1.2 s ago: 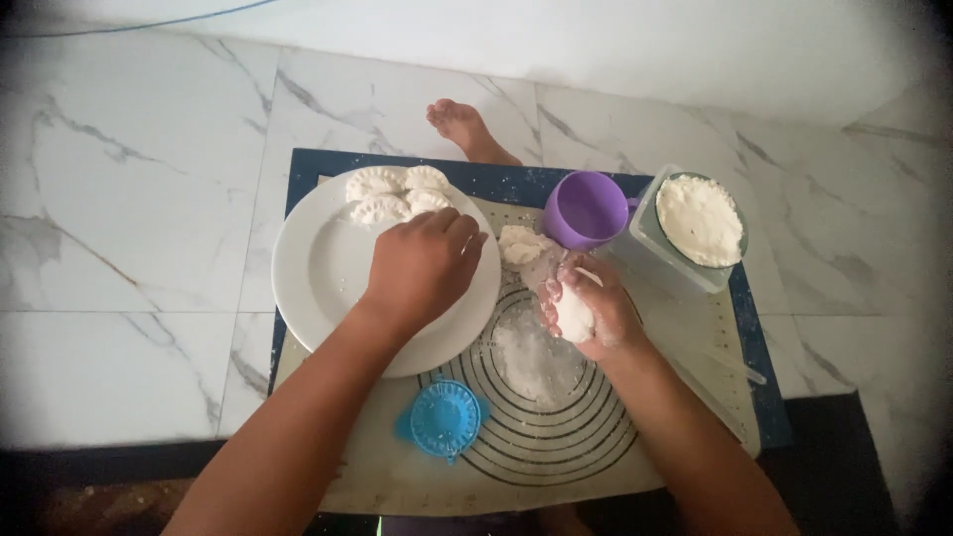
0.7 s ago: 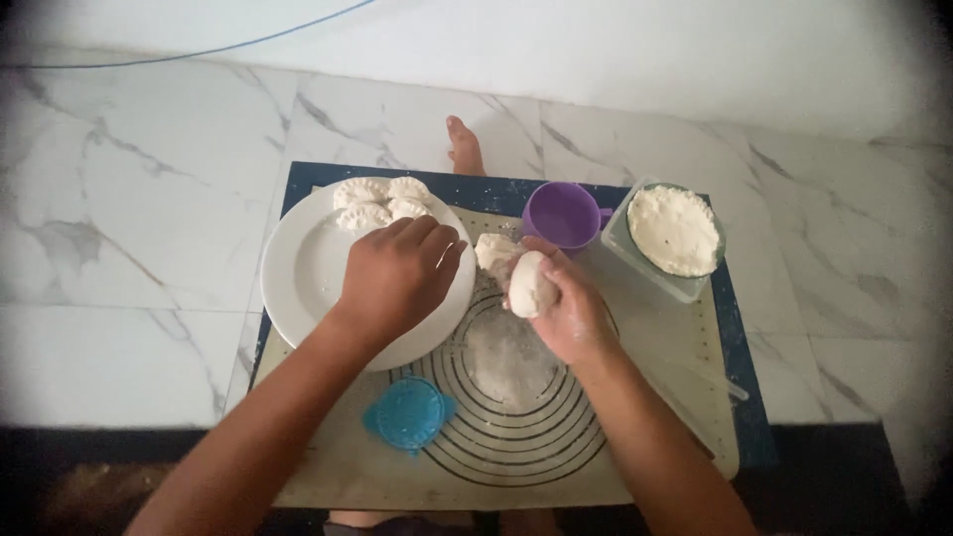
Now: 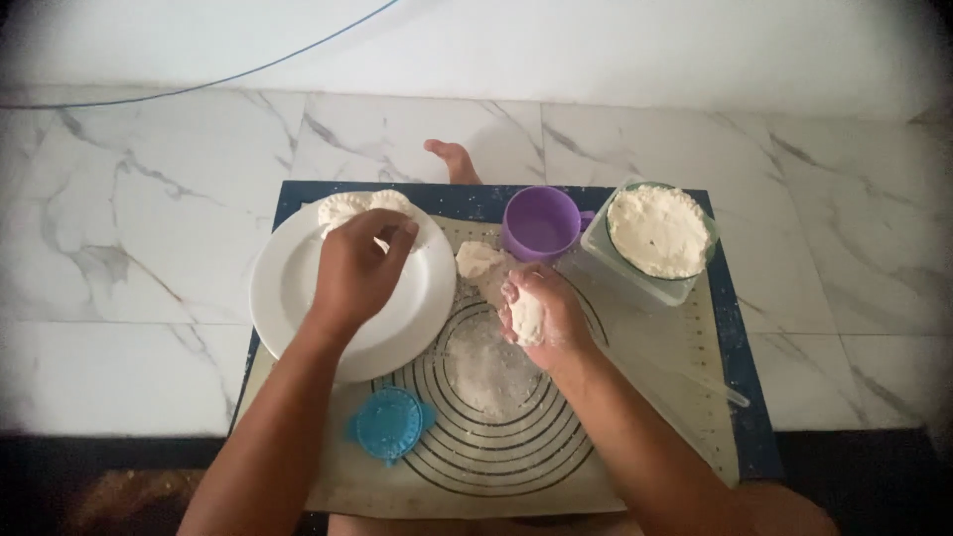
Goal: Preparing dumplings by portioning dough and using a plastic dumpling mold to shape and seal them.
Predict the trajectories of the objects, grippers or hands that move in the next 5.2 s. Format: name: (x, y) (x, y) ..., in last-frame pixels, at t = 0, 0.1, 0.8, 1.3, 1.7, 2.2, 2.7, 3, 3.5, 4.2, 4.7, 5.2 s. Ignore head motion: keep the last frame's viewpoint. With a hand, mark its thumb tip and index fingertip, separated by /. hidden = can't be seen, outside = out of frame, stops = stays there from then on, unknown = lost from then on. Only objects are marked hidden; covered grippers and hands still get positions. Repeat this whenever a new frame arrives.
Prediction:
smooth white dough ball: (526, 314) (524, 318) (527, 329) (509, 300) (524, 309) (517, 309) (530, 304) (536, 309) (541, 293) (531, 298) (536, 314) (539, 323)
left hand: (407, 229)/(407, 230) (405, 229)/(406, 227) (389, 229)/(392, 232) (379, 224)/(374, 226) (384, 225)/(389, 228) (384, 226)/(388, 224) (388, 216)/(390, 220) (381, 222)/(385, 222) stops
right hand: (517, 273)/(521, 281) (512, 275)/(521, 285) (524, 292)/(509, 302) (528, 282)/(505, 256) (533, 280)/(508, 263) (539, 268)/(509, 278) (544, 259)/(522, 274) (543, 265)/(536, 283) (563, 259)/(543, 253) (547, 256)/(518, 261) (557, 261)/(541, 289) (561, 259)/(539, 295)

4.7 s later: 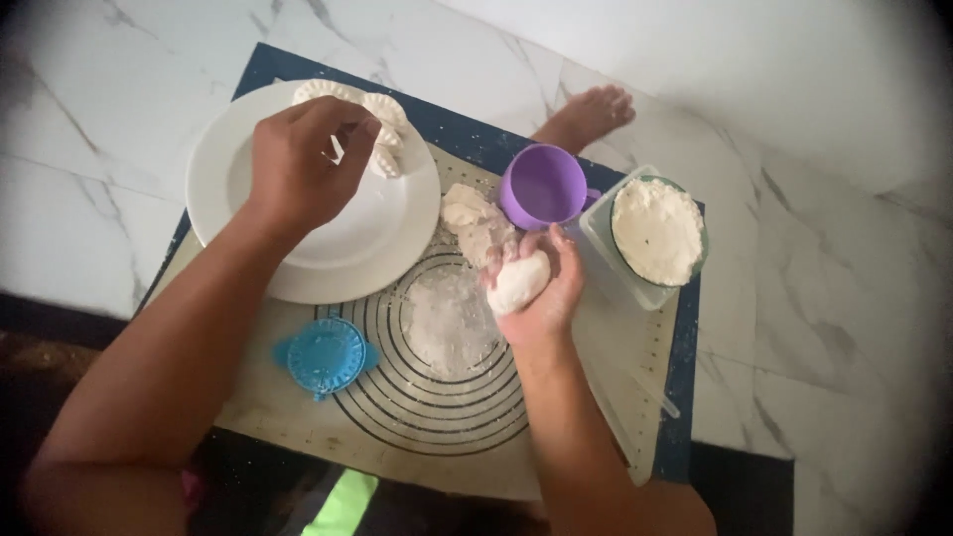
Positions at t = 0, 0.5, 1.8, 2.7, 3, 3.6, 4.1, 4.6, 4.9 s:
smooth white dough ball: (520, 281) (521, 292) (501, 273) (519, 291) (502, 256) (505, 270) (527, 288) (512, 267) (530, 277)
right hand: (558, 230)/(533, 256) (562, 229)/(530, 262) (513, 230)/(504, 234) (547, 235)/(524, 269) (532, 216)/(504, 214) (562, 218)/(521, 219) (581, 223)/(542, 264) (552, 224)/(526, 225) (586, 227)/(536, 242)

